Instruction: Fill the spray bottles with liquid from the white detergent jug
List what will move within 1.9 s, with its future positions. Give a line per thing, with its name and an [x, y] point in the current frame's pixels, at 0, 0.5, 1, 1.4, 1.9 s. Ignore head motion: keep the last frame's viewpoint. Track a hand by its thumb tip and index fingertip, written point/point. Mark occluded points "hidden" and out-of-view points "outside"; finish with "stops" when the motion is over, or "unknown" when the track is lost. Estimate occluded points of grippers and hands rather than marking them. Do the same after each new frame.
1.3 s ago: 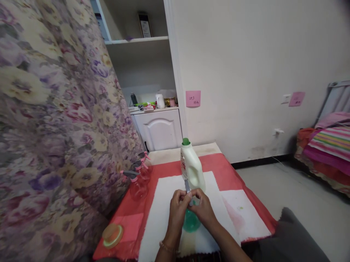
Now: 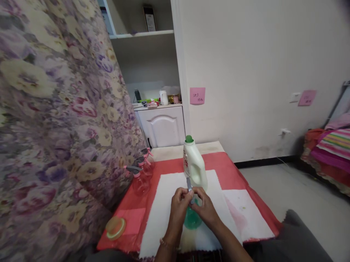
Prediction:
green spray bottle: [192, 215] [191, 215] [191, 215] [192, 210] [190, 207]
left hand: [193, 191]/[190, 197] [192, 191]/[190, 196] [192, 191]/[190, 196] [191, 190]/[190, 192] [175, 200]/[174, 199]
right hand: [189, 200]/[189, 194] [189, 200]/[188, 194] [188, 199]/[189, 196] [188, 214]/[192, 192] [190, 222]/[197, 198]

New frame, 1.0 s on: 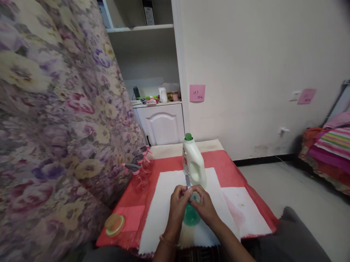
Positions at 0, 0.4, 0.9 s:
green spray bottle: [191, 213] [192, 207] [189, 204]
left hand: [191, 189]/[189, 193] [190, 188]/[190, 190] [174, 197]/[174, 197]
right hand: [188, 196]/[188, 194] [187, 211]/[192, 190] [189, 219]/[196, 195]

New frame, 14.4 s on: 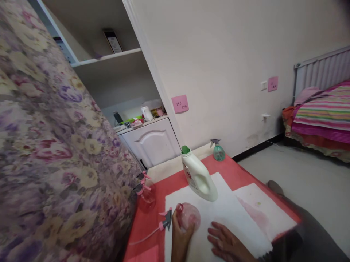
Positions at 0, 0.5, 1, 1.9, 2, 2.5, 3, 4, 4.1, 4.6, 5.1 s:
white detergent jug: [198, 175] [198, 175] [198, 178] [216, 197] [221, 201] [221, 201] [219, 200] [224, 205] [223, 204] [223, 202] [224, 200]
left hand: [191, 218]/[179, 208] [194, 225]/[183, 212] [196, 231]/[181, 213] [196, 231]/[183, 212] [196, 231]/[182, 213] [191, 216]/[185, 202] [190, 210]/[190, 201] [191, 212]/[190, 202] stops
right hand: [221, 242]/[213, 225] [222, 225]/[215, 219] [207, 181]/[208, 178] [222, 189]/[233, 201] [227, 195]/[237, 207] [236, 198]/[243, 215] [233, 197]/[242, 216] [225, 202]/[231, 200] [224, 201]/[229, 197] [220, 196]/[222, 190] [220, 197]/[223, 188]

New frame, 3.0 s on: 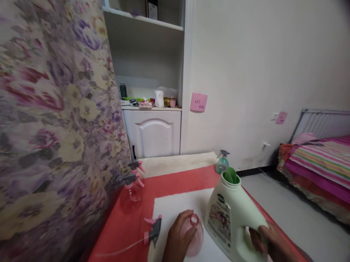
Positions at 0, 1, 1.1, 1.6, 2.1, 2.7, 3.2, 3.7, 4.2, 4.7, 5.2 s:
white detergent jug: [235, 223] [255, 235] [254, 233] [257, 231] [256, 228] [254, 222] [253, 220] stops
left hand: [194, 226]/[193, 213] [194, 229]/[194, 215] [195, 230]/[194, 215] [197, 230]/[195, 216] stops
right hand: [259, 225]/[263, 251] [258, 231]/[261, 229] [257, 229]/[258, 225] [250, 221]/[251, 213] [249, 221]/[252, 211] [247, 220]/[249, 207] [245, 220]/[249, 205] stops

